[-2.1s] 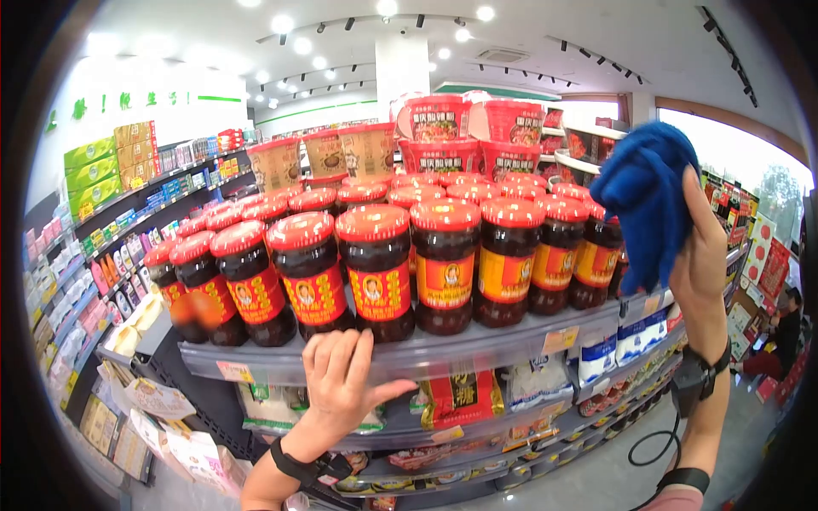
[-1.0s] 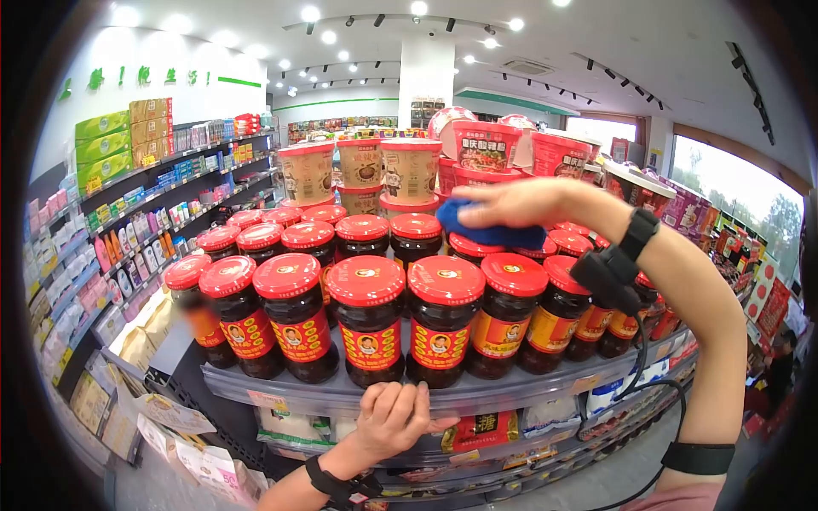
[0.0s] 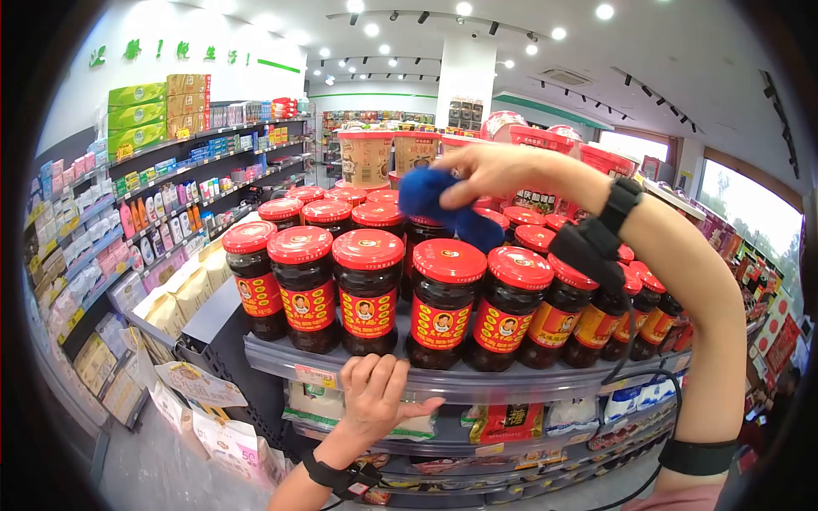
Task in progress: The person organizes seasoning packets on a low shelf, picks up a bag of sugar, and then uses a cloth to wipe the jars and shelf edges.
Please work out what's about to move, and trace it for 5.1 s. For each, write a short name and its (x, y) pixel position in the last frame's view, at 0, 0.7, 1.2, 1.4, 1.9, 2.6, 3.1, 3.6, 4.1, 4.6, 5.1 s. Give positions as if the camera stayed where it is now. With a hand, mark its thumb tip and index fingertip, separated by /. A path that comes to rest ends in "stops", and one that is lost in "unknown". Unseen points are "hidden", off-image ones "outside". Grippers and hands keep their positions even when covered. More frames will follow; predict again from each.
blue cleaning cloth: (441, 204) (393, 217) (435, 205) (451, 181) (483, 192) (528, 424) (411, 393) (308, 378) (592, 394) (678, 366) (698, 366)
left hand: (439, 396)/(403, 366) (432, 394)/(403, 365) (435, 396)/(403, 366) (434, 397)/(402, 367) (434, 394)/(402, 363) (345, 396)/(316, 364) (298, 398)/(275, 376) (327, 439)/(307, 429) (488, 441)/(505, 432) (616, 387)/(646, 363) (618, 385)/(644, 361)
right hand: (447, 207)/(433, 179) (423, 213)/(391, 203) (445, 207)/(428, 206) (462, 169)/(444, 167) (493, 176)/(493, 181) (542, 384)/(522, 379) (408, 419)/(404, 396) (329, 414)/(305, 386) (588, 407)/(587, 396) (672, 381)/(676, 370) (694, 372)/(699, 361)

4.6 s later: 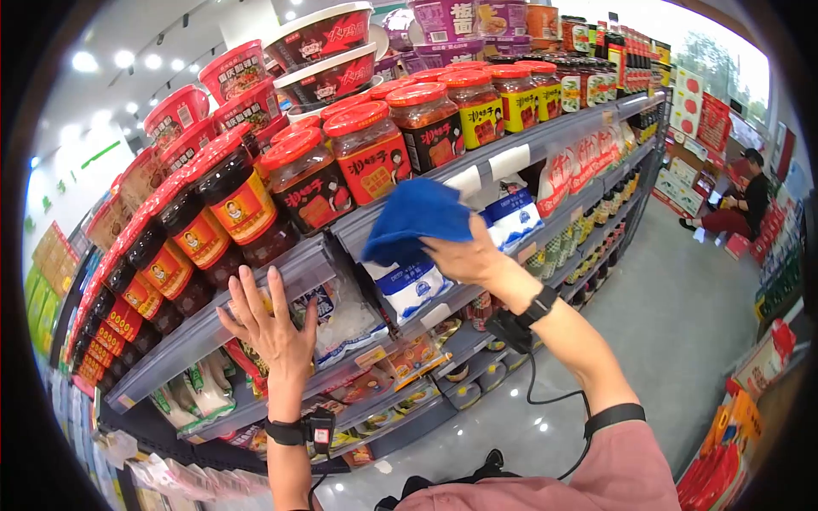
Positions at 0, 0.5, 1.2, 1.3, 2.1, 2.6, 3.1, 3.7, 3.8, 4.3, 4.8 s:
blue cleaning cloth: (415, 220) (509, 189) (289, 151) (288, 152) (371, 49) (396, 75) (454, 75) (402, 58) (387, 102) (310, 143) (316, 140)
left hand: (301, 302)/(272, 268) (314, 295)/(271, 266) (316, 299)/(278, 269) (315, 298)/(277, 270) (310, 280)/(272, 250) (342, 194)/(295, 167) (401, 150)/(368, 104) (329, 164)/(293, 125) (329, 177)/(289, 134) (339, 219)/(307, 211) (355, 201)/(305, 187)
right hand: (424, 245)/(406, 229) (506, 202)/(503, 181) (264, 145)/(269, 136) (274, 141)/(279, 127) (355, 55)/(344, 51) (400, 72)/(387, 67) (468, 90)/(438, 65) (410, 48)/(386, 48) (406, 99)/(373, 88) (297, 142)/(270, 127) (292, 153)/(274, 132)

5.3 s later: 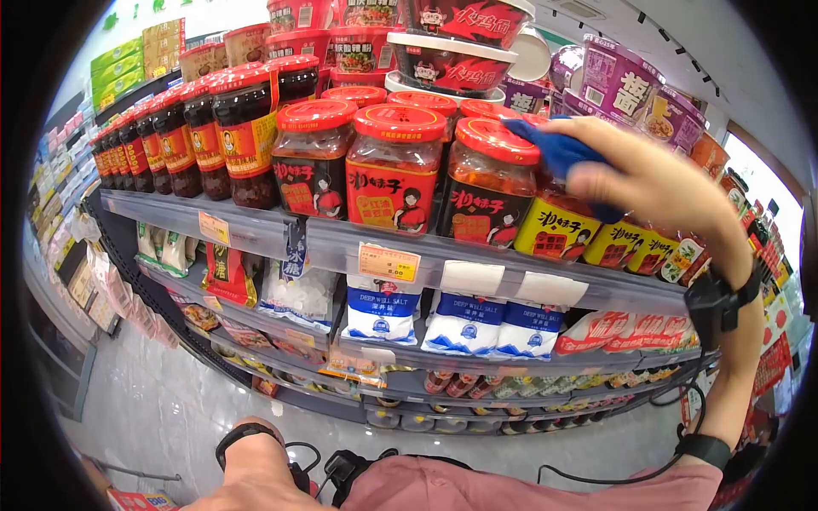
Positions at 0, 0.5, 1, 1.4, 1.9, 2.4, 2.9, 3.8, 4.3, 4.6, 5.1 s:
blue cleaning cloth: (565, 153) (629, 128) (651, 149) (652, 183) (675, 199) (670, 186) (642, 164) (649, 175) (718, 203) (712, 222) (723, 229)
right hand: (574, 160)/(561, 120) (636, 125)/(628, 93) (683, 124)/(667, 107) (650, 191)/(640, 168) (668, 231)/(668, 187) (671, 191)/(667, 173) (645, 170)/(638, 160) (639, 202)/(631, 174) (716, 215)/(706, 186) (707, 241)/(709, 215) (720, 254)/(722, 224)

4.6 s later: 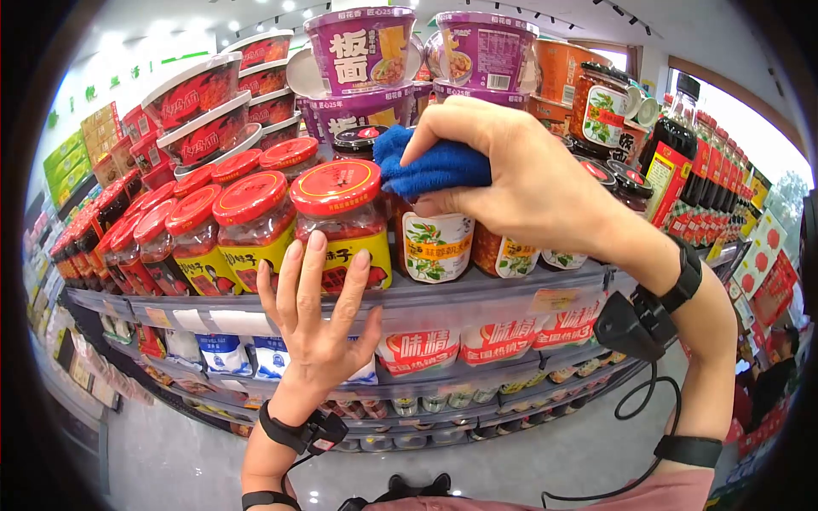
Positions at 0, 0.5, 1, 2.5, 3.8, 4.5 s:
blue cleaning cloth: (432, 162) (503, 157) (570, 172) (629, 92) (380, 120) (349, 139)
left hand: (365, 308)/(364, 258) (364, 332)/(354, 299) (368, 324)/(341, 295) (467, 331)/(456, 290) (355, 328)/(302, 276) (356, 329)/(307, 276)
right hand: (429, 201)/(419, 153) (516, 206)/(496, 149) (583, 208)/(557, 155) (615, 77)/(605, 52) (365, 134)/(359, 106) (356, 164)/(315, 142)

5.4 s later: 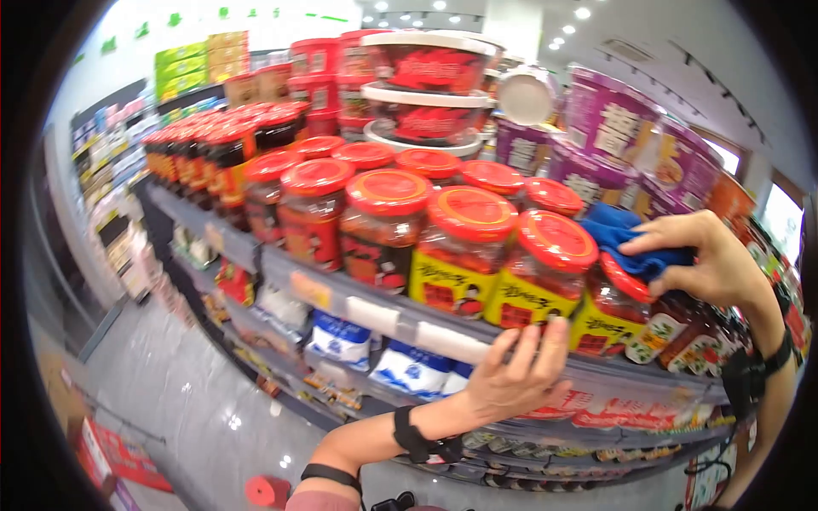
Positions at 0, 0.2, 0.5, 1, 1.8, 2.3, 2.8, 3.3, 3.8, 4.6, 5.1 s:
blue cleaning cloth: (633, 243) (638, 251) (647, 270) (701, 287) (770, 247) (672, 252) (535, 188) (494, 165) (497, 178) (486, 118) (419, 161)
left hand: (569, 378)/(561, 329) (567, 377)/(562, 328) (567, 376)/(562, 327) (567, 377)/(558, 325) (558, 379)/(558, 333) (559, 383)/(557, 335) (476, 370)/(490, 332) (385, 329)/(367, 282) (390, 331)/(374, 291) (370, 335)/(368, 298) (281, 288)/(269, 247)
right hand: (654, 298)/(629, 251) (662, 301)/(639, 260) (668, 298)/(653, 273) (704, 310)/(705, 274) (779, 221)/(771, 205) (676, 267)/(669, 244) (525, 229)/(525, 188) (489, 167)/(490, 144) (485, 169)/(476, 156) (442, 106)/(465, 107) (396, 156)/(412, 139)

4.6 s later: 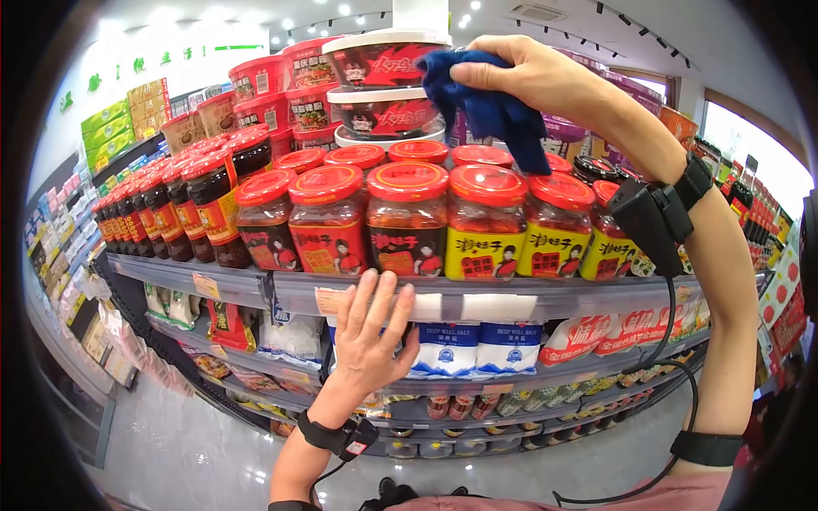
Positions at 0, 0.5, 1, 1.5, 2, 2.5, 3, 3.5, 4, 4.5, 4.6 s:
blue cleaning cloth: (486, 100) (420, 150) (338, 151) (287, 154) (248, 152) (209, 140) (218, 132) (154, 164) (129, 177) (135, 154) (125, 162)
left hand: (408, 330)/(408, 290) (301, 315)/(281, 274) (307, 322)/(289, 282) (305, 319)/(292, 283) (294, 325)/(286, 289) (227, 303)/(189, 260) (218, 318)/(178, 272) (161, 288)/(144, 251) (172, 296)/(152, 259) (146, 292)/(125, 256) (143, 288)/(123, 253)
right hand: (452, 94)/(459, 93) (397, 149)/(403, 132) (316, 152)/(328, 138) (265, 168)/(289, 150) (233, 152)/(258, 143) (201, 150)/(223, 136) (200, 136)/(216, 124) (144, 189)/(164, 161) (122, 185)/(138, 176) (124, 160)/(139, 148) (116, 175)/(133, 152)

